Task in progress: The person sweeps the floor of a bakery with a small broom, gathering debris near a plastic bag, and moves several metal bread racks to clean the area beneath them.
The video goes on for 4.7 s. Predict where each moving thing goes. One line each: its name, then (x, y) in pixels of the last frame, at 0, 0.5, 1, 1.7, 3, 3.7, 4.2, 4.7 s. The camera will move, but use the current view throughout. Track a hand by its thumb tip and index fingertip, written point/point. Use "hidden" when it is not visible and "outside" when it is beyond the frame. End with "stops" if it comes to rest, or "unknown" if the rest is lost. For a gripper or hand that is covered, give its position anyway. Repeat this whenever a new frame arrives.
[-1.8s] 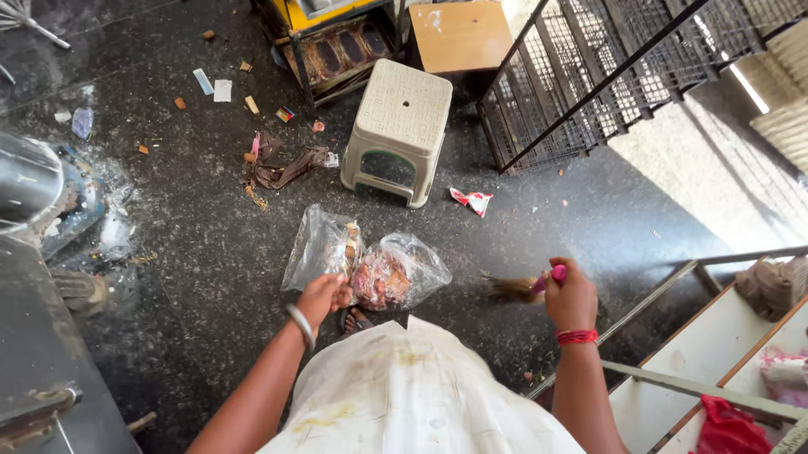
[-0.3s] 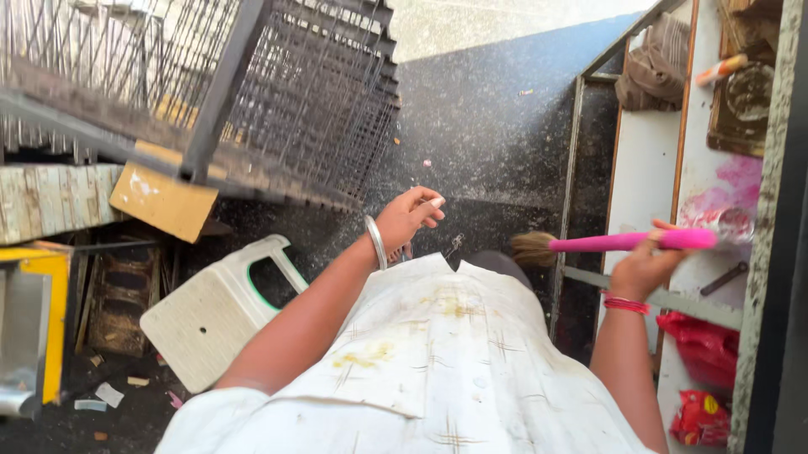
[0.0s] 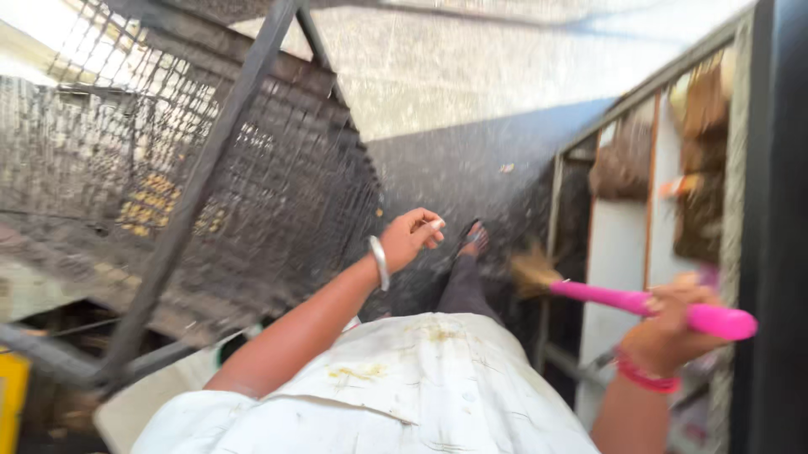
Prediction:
small broom with pink handle: (593, 294) outside outside outside outside outside outside outside
left hand: (437, 221)/(440, 223) (431, 76)/(436, 81) outside outside outside outside outside outside
right hand: (674, 283)/(665, 299) outside outside outside outside outside outside outside

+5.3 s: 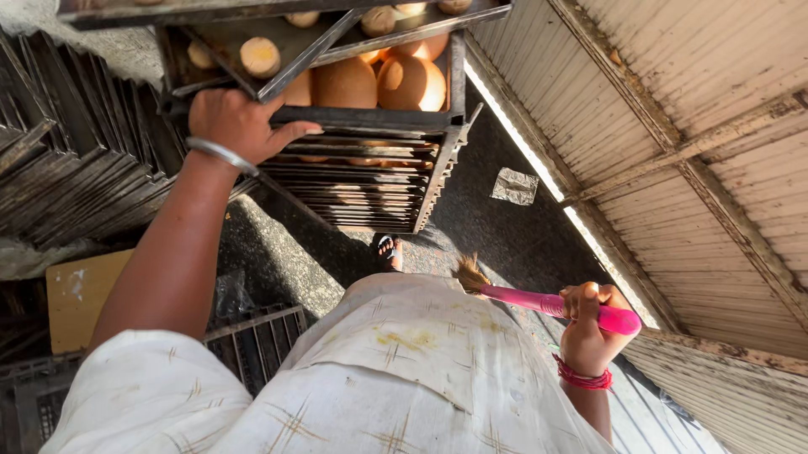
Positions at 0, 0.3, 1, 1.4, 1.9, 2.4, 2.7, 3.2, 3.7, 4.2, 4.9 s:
small broom with pink handle: (515, 296) (553, 337) (506, 386) outside (596, 418) (652, 349) (591, 288) (380, 183) (464, 106) (328, 113) outside
metal rack loaded with buns and trays: (347, 113) (337, 171) (249, 300) (248, 384) (306, 427) outside (319, 445) (390, 325) stops
left hand: (313, 132)/(272, 101) (314, 215)/(272, 189) (227, 403)/(171, 360) outside outside outside outside (475, 389)/(472, 399) (447, 197)/(443, 204) (397, 187)/(399, 199) (320, 87)/(324, 101)
right hand: (590, 285)/(588, 305) (622, 323)/(621, 344) (561, 365)/(560, 384) (555, 432)/(557, 453) (636, 368)/(638, 380) (666, 312)/(671, 327) (610, 238)/(611, 254) (407, 177)/(413, 179) (446, 117)/(469, 115) (365, 112)/(369, 110) outside

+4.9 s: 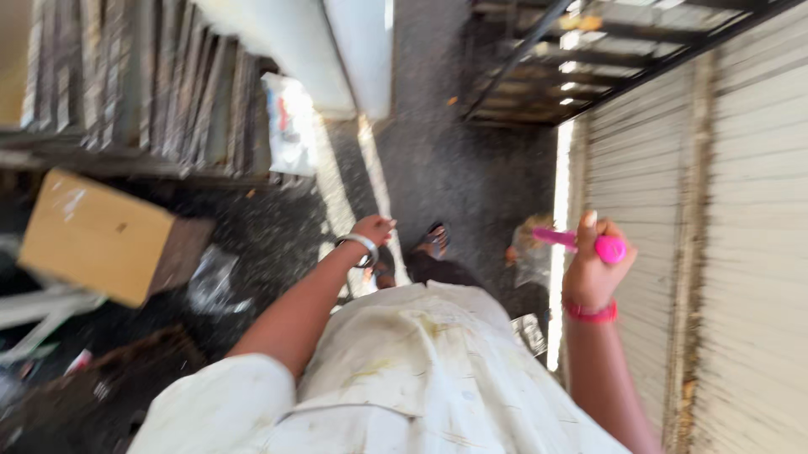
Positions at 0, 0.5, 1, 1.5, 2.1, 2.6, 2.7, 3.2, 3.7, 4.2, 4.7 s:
small broom with pink handle: (558, 237) (461, 57) (446, 77) (457, 129) (462, 325) (448, 208) (441, 230) (538, 235) (531, 187) (515, 337) (538, 156)
silver foil wrapper: (528, 334) (528, 334) (528, 334) (528, 334) (540, 336) (535, 362) (535, 362) (535, 362) (535, 362) (595, 389) outside
clear plastic bag: (530, 256) (530, 256) (530, 256) (530, 256) (530, 256) (530, 256) (530, 256) (530, 256) (530, 256) (553, 400) outside
small reddish scrap: (510, 255) (510, 255) (510, 255) (510, 255) (510, 255) (510, 255) (510, 255) (528, 348) (552, 365) stops
left hand: (396, 220)/(392, 227) (479, 85)/(486, 100) (443, 106)/(437, 120) (445, 139)/(439, 145) (421, 145)/(419, 148) (444, 181)/(441, 182) (455, 175)/(453, 176) (493, 145)/(483, 150) (491, 125)/(482, 129) (512, 150)/(501, 155) (508, 173)/(498, 176)
right hand: (590, 218)/(577, 240) (527, 91)/(521, 89) (436, 129)/(433, 134) (413, 183)/(415, 181) (429, 314)/(429, 318) (385, 258)/(404, 259) (390, 265)/(399, 264) (463, 235)/(469, 240) (487, 204)/(487, 205) (476, 320)/(473, 319) (499, 209)/(496, 206)

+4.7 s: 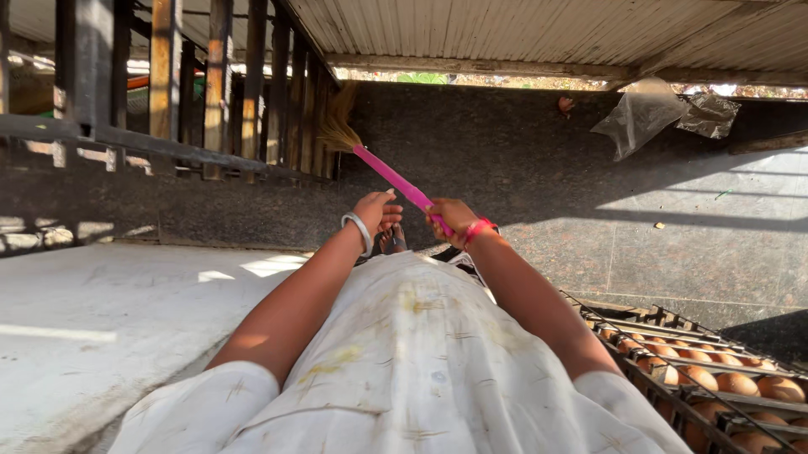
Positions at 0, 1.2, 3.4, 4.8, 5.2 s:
small broom with pink handle: (376, 164) (571, 189) (427, 245) outside outside
empty black metal rack: (164, 95) (164, 95) hidden (473, 193) (519, 219)
left hand: (392, 194)/(394, 200) (463, 183)/(465, 192) unknown
right hand: (430, 207)/(425, 207) (566, 271)/(567, 262) (471, 257)/(478, 248) outside outside

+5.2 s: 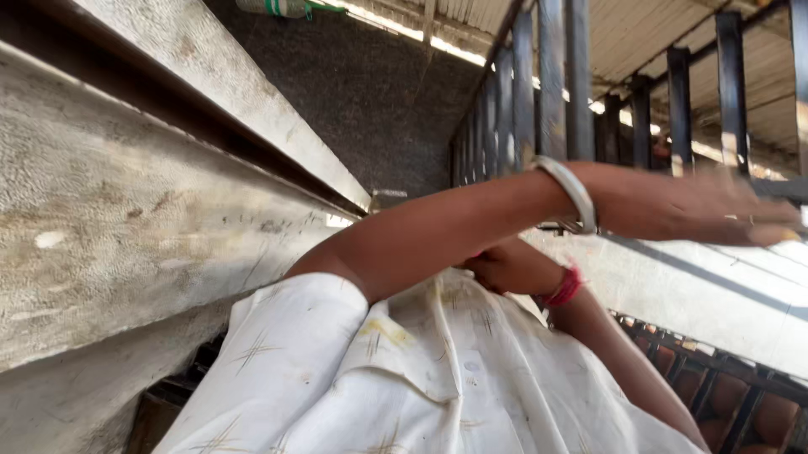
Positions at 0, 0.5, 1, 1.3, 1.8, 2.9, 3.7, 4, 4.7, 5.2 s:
small broom with pink handle: (547, 245) (500, 211) (376, 83) (354, 54) (314, 9) outside (566, 42) (573, 3) (548, 42) outside
empty black metal rack: (619, 139) (657, 97) stops
left hand: (735, 251)/(785, 207) (459, 172)/(456, 184) (397, 131)/(417, 117) (364, 70)/(374, 71) (321, 21)/(330, 19) outside outside outside outside outside
right hand: (463, 257)/(454, 255) (516, 186)/(515, 184) (426, 142)/(402, 144) (359, 60)/(368, 63) (340, 10)/(345, 4) outside (528, 71)/(527, 73) (502, 61)/(503, 61) (463, 81)/(459, 93) outside

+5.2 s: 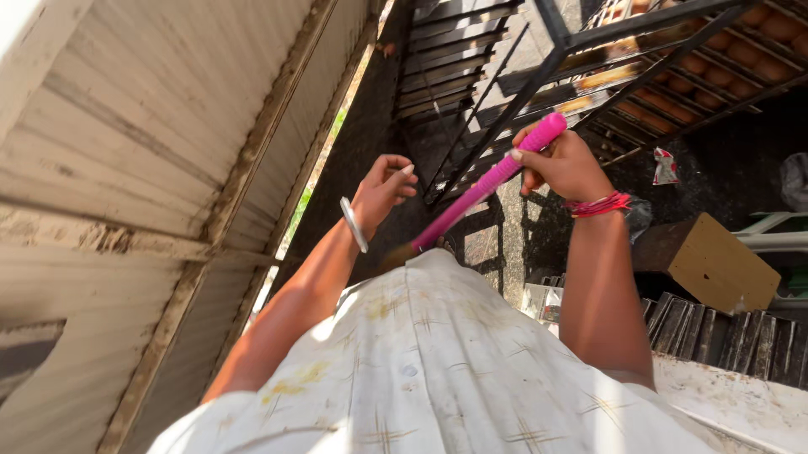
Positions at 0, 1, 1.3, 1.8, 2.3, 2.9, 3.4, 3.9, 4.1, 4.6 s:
small broom with pink handle: (454, 212) (611, 88) (609, 143) (572, 125) (480, 59) (406, 154) (385, 171) (470, 123) (486, 150) (602, 107)
empty black metal rack: (530, 76) outside (511, 42) (439, 51) (336, 94) (265, 205) (239, 284) (295, 186) (319, 147) (319, 147)
left hand: (405, 172)/(405, 169) (602, 31)/(563, 33) (482, 24)/(435, 25) (376, 109)/(356, 116) (298, 196)/(266, 240) (182, 337)/(156, 397) (147, 410)/(110, 448) (209, 95)/(175, 99) (418, 80)/(392, 72) (492, 103)/(475, 89)
right hand: (515, 151)/(517, 147) (629, 32)/outside (718, 96)/(741, 53) (584, 28)/outside (437, 65)/(438, 71) (383, 172)/(372, 160) (387, 213)/(354, 222) (471, 150)/(457, 161) (527, 122)/(523, 129) (713, 58)/(697, 65)

